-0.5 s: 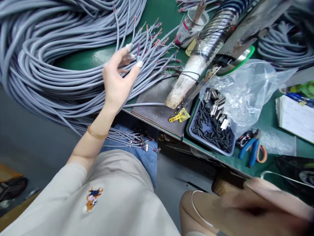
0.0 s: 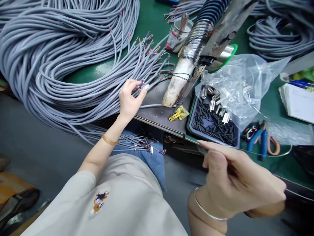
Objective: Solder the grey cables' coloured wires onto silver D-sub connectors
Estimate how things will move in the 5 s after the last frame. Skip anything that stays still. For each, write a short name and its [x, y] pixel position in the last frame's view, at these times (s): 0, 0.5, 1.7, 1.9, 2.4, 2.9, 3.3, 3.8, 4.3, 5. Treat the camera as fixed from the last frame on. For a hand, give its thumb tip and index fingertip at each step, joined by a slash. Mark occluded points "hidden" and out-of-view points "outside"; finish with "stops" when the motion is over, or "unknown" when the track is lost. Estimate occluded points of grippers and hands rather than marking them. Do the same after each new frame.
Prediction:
grey cable with coloured wires: [139, 90] [159, 141] [162, 140] [165, 136] [164, 132] stops
thin silver solder wire: hidden [227, 138] [244, 134] [233, 136] [217, 130] [215, 128] stops
left hand: [145, 88]/[145, 89] [181, 148]/[172, 150] [171, 128]/[165, 129] [170, 138]/[163, 136] [173, 134]/[166, 134] [172, 131]/[165, 132] [171, 128]/[164, 131] [173, 129]/[164, 131] [174, 131]/[165, 131] [175, 131]/[166, 132]

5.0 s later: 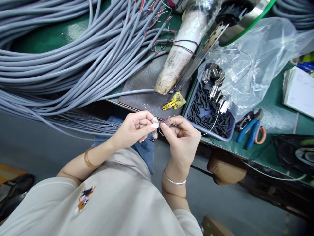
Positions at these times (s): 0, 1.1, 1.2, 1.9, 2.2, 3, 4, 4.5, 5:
grey cable with coloured wires: [155, 124] [155, 124] [155, 124] [153, 127] [155, 126] [148, 131] [152, 126] [148, 133] [150, 124]
thin silver solder wire: [215, 123] [215, 122] [216, 122] [226, 129] [216, 123] [219, 127] [229, 124] [224, 130] [213, 126]
left hand: [167, 127]/[156, 126] [165, 127]/[157, 126] [166, 128]/[157, 126] [160, 129]/[159, 130] [164, 129]/[157, 128] [160, 133]/[157, 136] [163, 128]/[151, 132] [162, 132]/[155, 134] [162, 129]/[150, 127]
right hand: [160, 123]/[162, 127] [162, 124]/[162, 126] [163, 124]/[162, 125] [164, 126]/[162, 127] [164, 124]/[163, 127] [164, 129]/[162, 131] [192, 125]/[185, 125] [174, 125]/[168, 131] [160, 127]/[158, 127]

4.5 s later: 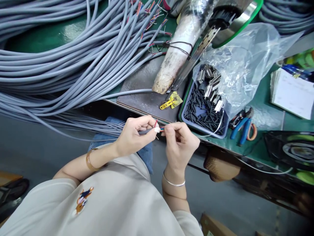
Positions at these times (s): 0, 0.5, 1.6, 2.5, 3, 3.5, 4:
grey cable with coloured wires: [147, 131] [148, 123] [146, 128] [146, 122] [146, 122] [151, 140] [138, 114]
thin silver solder wire: [219, 127] [209, 123] [209, 122] [212, 120] [227, 125] [293, 152] [273, 106]
left hand: [161, 130]/[153, 132] [160, 127]/[149, 126] [155, 127]/[153, 129] [159, 123]/[147, 124] [155, 123]/[147, 125] [164, 145]/[168, 152] [149, 113]/[142, 115]
right hand: [171, 123]/[166, 130] [158, 125]/[156, 125] [161, 125]/[161, 131] [175, 127]/[179, 121] [184, 136]/[188, 132] [201, 137]/[204, 142] [220, 105]/[218, 105]

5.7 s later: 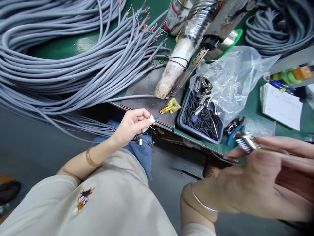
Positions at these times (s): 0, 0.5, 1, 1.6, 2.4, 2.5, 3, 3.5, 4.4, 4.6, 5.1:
grey cable with coloured wires: [149, 121] [150, 118] [151, 127] [153, 117] [156, 111] [156, 110] [157, 112] [156, 111] [156, 112] [153, 113] [153, 112]
silver D-sub connector: [248, 143] [193, 128] [168, 121] [165, 114] [169, 109] [169, 108] [168, 109] [167, 108] stops
thin silver solder wire: [216, 131] [210, 116] [217, 131] [207, 124] [210, 116] [211, 116] [209, 117] [208, 116] [209, 116] [208, 116] [207, 114]
left hand: [159, 122]/[150, 123] [161, 119]/[154, 121] [161, 126]/[160, 130] [161, 116]/[156, 120] [164, 111]/[159, 116] [164, 111]/[159, 116] [164, 112]/[159, 116] [163, 113]/[157, 116] [161, 114]/[158, 116] [161, 113]/[157, 115] [162, 112]/[159, 115]
right hand: [279, 157]/[278, 162] [200, 125]/[203, 130] [165, 129]/[163, 128] [169, 121]/[170, 124] [171, 116]/[171, 119] [171, 115]/[171, 119] [168, 118]/[170, 120] [167, 116]/[169, 119] [167, 117]/[170, 119] [166, 116]/[169, 120] [165, 113]/[168, 116]

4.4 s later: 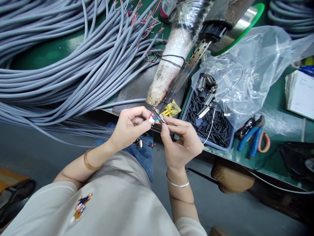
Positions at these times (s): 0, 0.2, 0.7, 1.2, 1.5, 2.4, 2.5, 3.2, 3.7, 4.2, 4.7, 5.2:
thin silver solder wire: [211, 127] [210, 126] [209, 124] [231, 125] [220, 128] [212, 125] [212, 124] [215, 121] [214, 124] [214, 122] stops
left hand: [154, 123]/[150, 125] [154, 122]/[149, 125] [155, 120]/[151, 124] [152, 123]/[147, 125] [155, 121]/[148, 125] [155, 124]/[151, 127] [155, 124]/[149, 126] [154, 118]/[149, 121] [158, 121]/[149, 122] [159, 119]/[149, 121] [156, 117]/[148, 119] [158, 117]/[148, 119]
right hand: [162, 125]/[164, 128] [161, 124]/[164, 129] [160, 121]/[162, 125] [196, 138]/[218, 132] [163, 127]/[165, 129] [164, 126]/[166, 129] [164, 126]/[166, 128] [161, 121]/[163, 124] [163, 123]/[165, 128] [162, 122]/[164, 126] [159, 122]/[161, 125] [157, 123]/[160, 124]

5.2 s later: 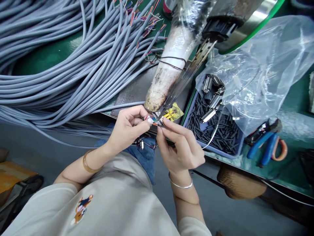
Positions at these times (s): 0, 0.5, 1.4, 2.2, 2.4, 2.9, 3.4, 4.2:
grey cable with coloured wires: [147, 121] [146, 127] [145, 131] [140, 141] [139, 143] [137, 140] [142, 132] [140, 126]
silver D-sub connector: [157, 118] [156, 121] [154, 124] [156, 130] [155, 132] [155, 130] [158, 124] [158, 118]
thin silver solder wire: [216, 130] [219, 129] [212, 138] [210, 138] [210, 140] [210, 138] [211, 137] [210, 131]
left hand: [157, 123]/[146, 124] [157, 131]/[146, 131] [159, 134]/[145, 132] [153, 140]/[154, 140] [152, 141]/[155, 142] [155, 142]/[151, 142] [152, 130]/[151, 133] [151, 123]/[152, 126]
right hand: [156, 128]/[158, 131] [202, 154]/[215, 148] [158, 133]/[157, 136] [158, 140]/[160, 146] [158, 142]/[159, 148] [164, 137]/[168, 140] [161, 133]/[165, 136] [160, 125]/[162, 129]

